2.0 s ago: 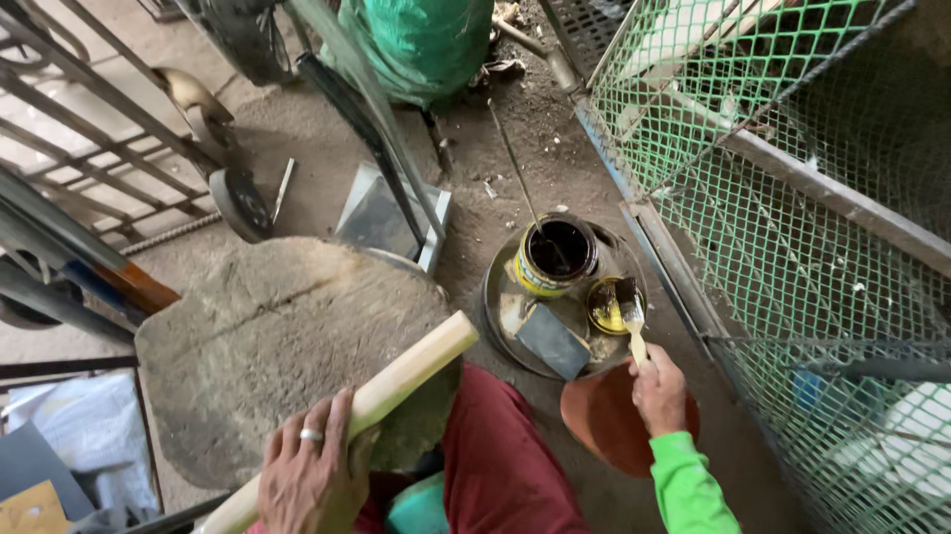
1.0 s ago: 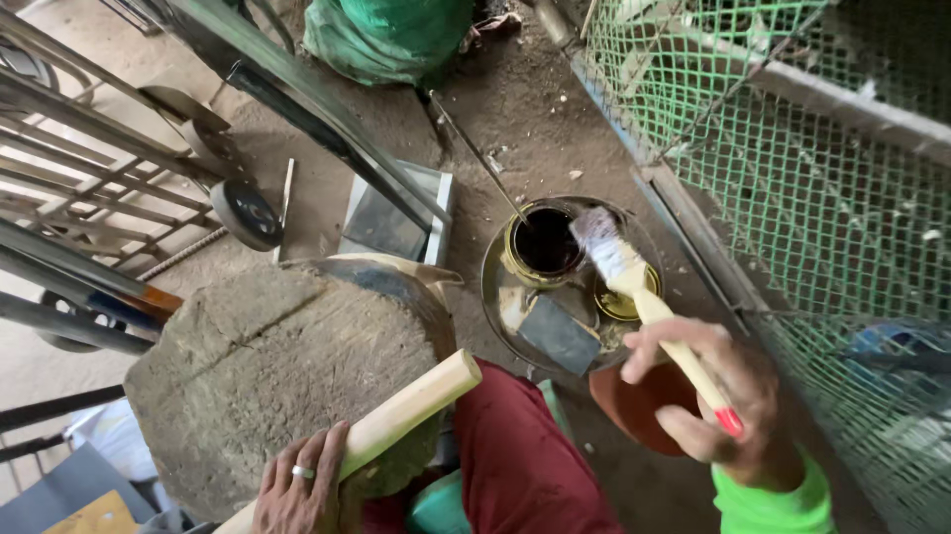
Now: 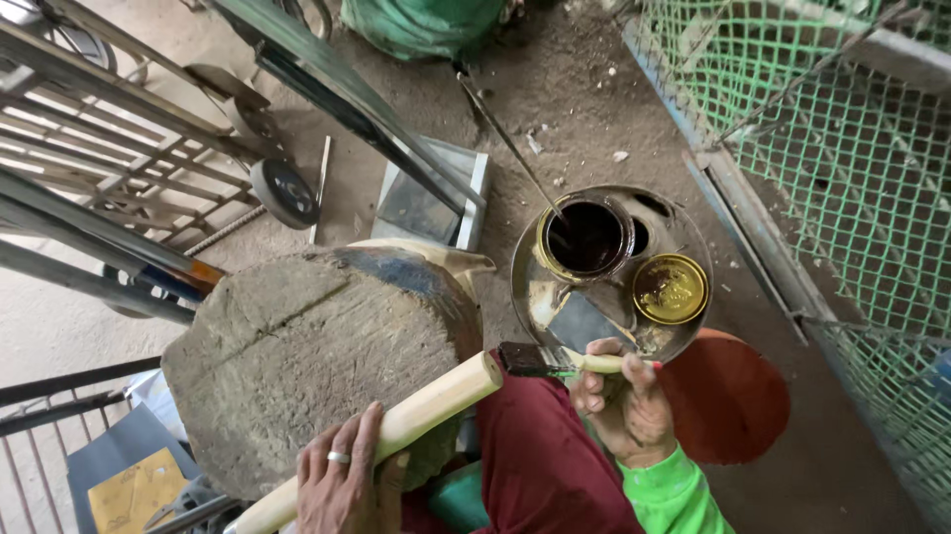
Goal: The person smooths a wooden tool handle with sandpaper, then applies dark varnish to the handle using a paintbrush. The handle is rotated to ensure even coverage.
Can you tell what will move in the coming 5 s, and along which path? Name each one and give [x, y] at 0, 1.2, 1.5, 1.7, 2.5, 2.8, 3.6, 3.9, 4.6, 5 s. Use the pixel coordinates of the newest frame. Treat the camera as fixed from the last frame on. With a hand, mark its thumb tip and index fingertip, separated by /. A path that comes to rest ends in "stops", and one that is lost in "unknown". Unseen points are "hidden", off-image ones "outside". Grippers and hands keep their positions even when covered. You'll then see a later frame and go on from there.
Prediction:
paintbrush with red-tipped handle: [580, 362] [584, 353] [576, 373] [628, 391] [574, 459] [576, 434] [567, 438] [590, 446] [583, 414] [594, 410]
right hand: [633, 356]/[597, 349] [633, 355]/[601, 346] [622, 375]/[585, 366] [670, 405]/[624, 380] [602, 484]/[587, 454] [599, 465]/[576, 435] [592, 476]/[572, 445] [622, 481]/[599, 447] [622, 431]/[584, 400] [645, 432]/[602, 400]

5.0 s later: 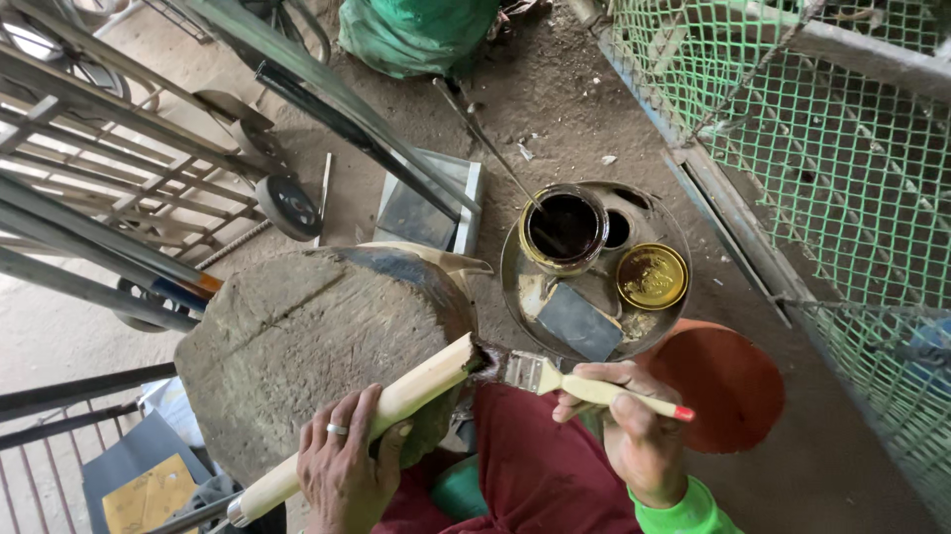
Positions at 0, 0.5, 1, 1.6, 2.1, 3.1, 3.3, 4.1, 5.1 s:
paintbrush with red-tipped handle: [576, 386] [577, 372] [582, 377] [580, 311] [558, 319] [558, 312] [575, 334] [563, 390] [582, 233]
right hand: [624, 404]/[585, 377] [620, 380]/[585, 360] [620, 376]/[587, 363] [623, 307]/[588, 298] [600, 285]/[566, 293] [604, 291]/[573, 299] [609, 321]/[582, 322] [599, 407]/[567, 377] [591, 225]/[583, 222]

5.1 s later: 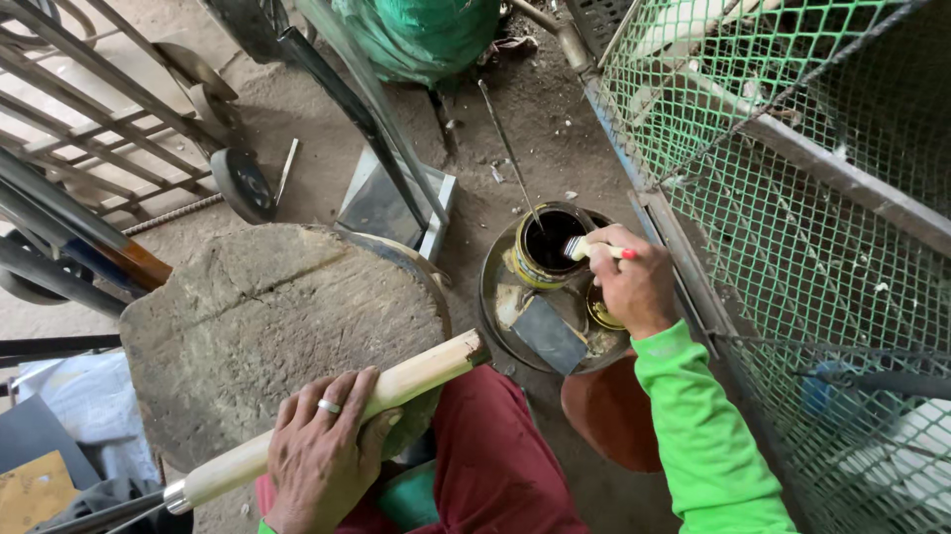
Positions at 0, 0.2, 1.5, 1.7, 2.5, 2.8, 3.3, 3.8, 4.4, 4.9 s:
sickle with wooden handle: [223, 473] [223, 480] [214, 481] [212, 484] [219, 493] [221, 498] [221, 498] [225, 494] [223, 497] [226, 489]
paintbrush with red-tipped handle: [588, 249] [611, 258] [578, 411] [552, 394] [549, 389] [531, 415] [528, 387] [551, 376] [559, 364] [526, 357]
right hand: [598, 244]/[590, 241] [628, 259]/[612, 250] [634, 449]/[592, 399] [584, 413]/[566, 387] [580, 425]/[562, 383] [560, 434]/[534, 397] [560, 397]/[538, 369] [584, 388]/[559, 363] [592, 366]/[561, 349] [560, 357]/[535, 344]

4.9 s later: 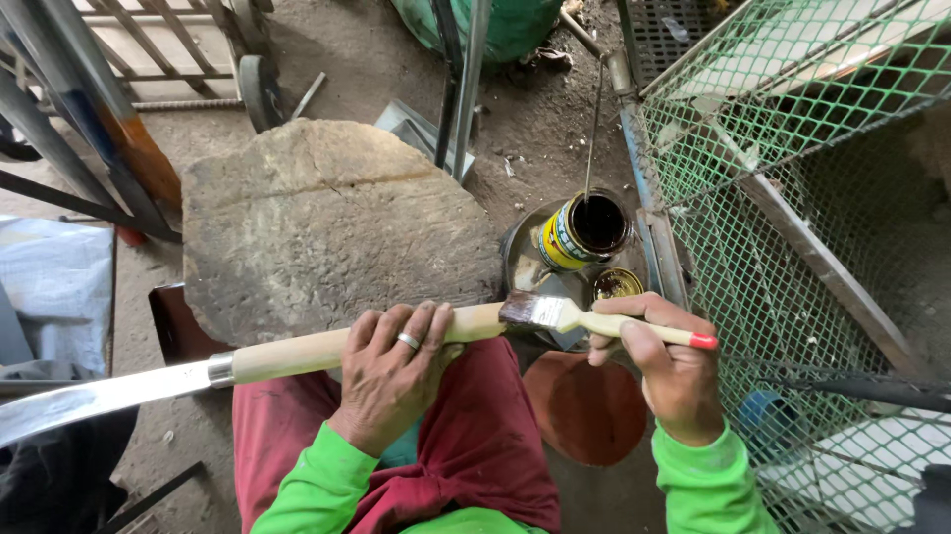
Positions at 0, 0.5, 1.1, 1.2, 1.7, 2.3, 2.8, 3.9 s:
sickle with wooden handle: [267, 360] [264, 360] [262, 355] [263, 357] [271, 350] [283, 345] stops
paintbrush with red-tipped handle: [599, 322] [597, 332] [640, 341] [620, 357] [623, 371] [596, 371] [617, 378] [617, 388]
right hand: [637, 328]/[608, 314] [643, 336]/[609, 321] [672, 356]/[643, 332] [659, 376]/[630, 348] [662, 397]/[637, 360] [636, 395]/[614, 363] [648, 394]/[626, 361] [651, 411]/[627, 374]

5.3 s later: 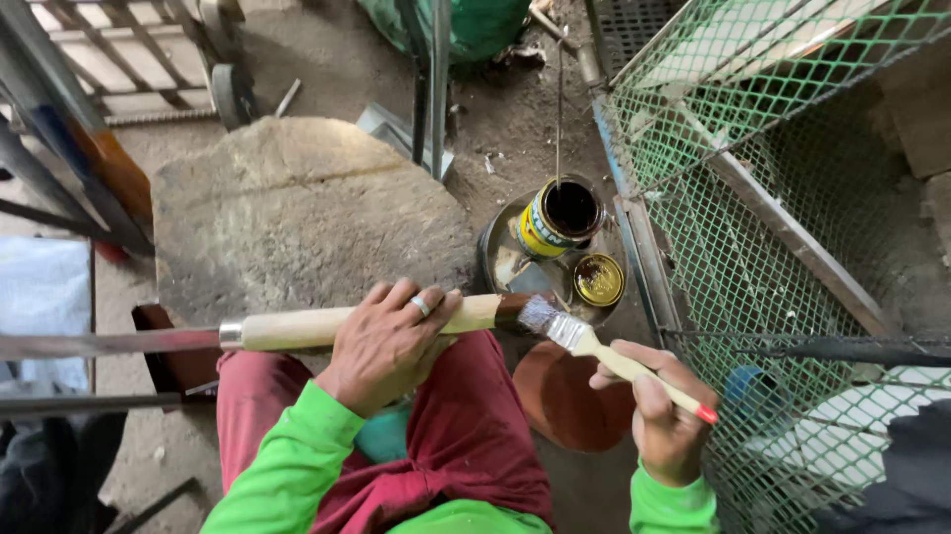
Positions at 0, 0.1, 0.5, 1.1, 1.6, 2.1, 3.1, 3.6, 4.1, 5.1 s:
sickle with wooden handle: [276, 331] [276, 327] [279, 308] [280, 304] [279, 302] [278, 304] [276, 295] [278, 296] [282, 289] [282, 286]
paintbrush with red-tipped handle: [609, 356] [628, 351] [592, 356] [586, 335] [589, 342] [583, 346] [581, 357] [623, 365] [598, 333] [582, 337]
left hand: [450, 343]/[458, 295] [453, 340]/[458, 293] [459, 322]/[459, 281] [461, 315]/[458, 273] [460, 309]/[455, 273] [460, 307]/[464, 267] [457, 312]/[458, 269] [457, 307]/[452, 261] [459, 305]/[464, 251] [471, 298]/[474, 249]
right hand: [657, 384]/[629, 351] [664, 373]/[636, 342] [622, 379]/[604, 347] [622, 361]/[601, 331] [616, 362]/[600, 335] [604, 363]/[590, 336] [612, 382]/[596, 353] [650, 387]/[637, 356] [620, 346]/[601, 320] [614, 353]/[596, 328]

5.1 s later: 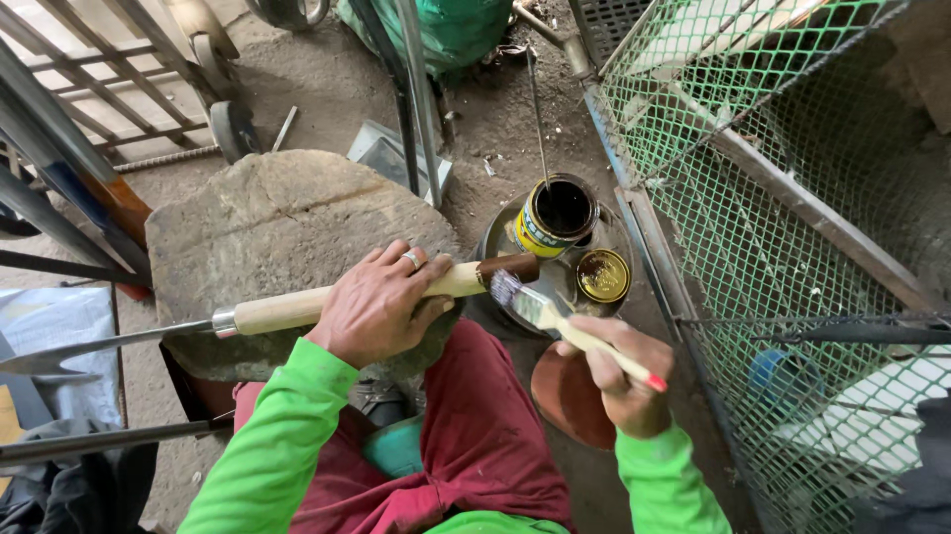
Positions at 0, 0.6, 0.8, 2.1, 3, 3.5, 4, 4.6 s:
paintbrush with red-tipped handle: [568, 329] [569, 326] [599, 326] [621, 366] [547, 355] [529, 355] [599, 331] [540, 340]
right hand: [600, 342]/[582, 319] [595, 346]/[581, 321] [615, 339]/[602, 313] [647, 395]/[641, 359] [550, 377]/[555, 345] [545, 381]/[538, 346] [618, 348]/[614, 320] [562, 361]/[552, 329]

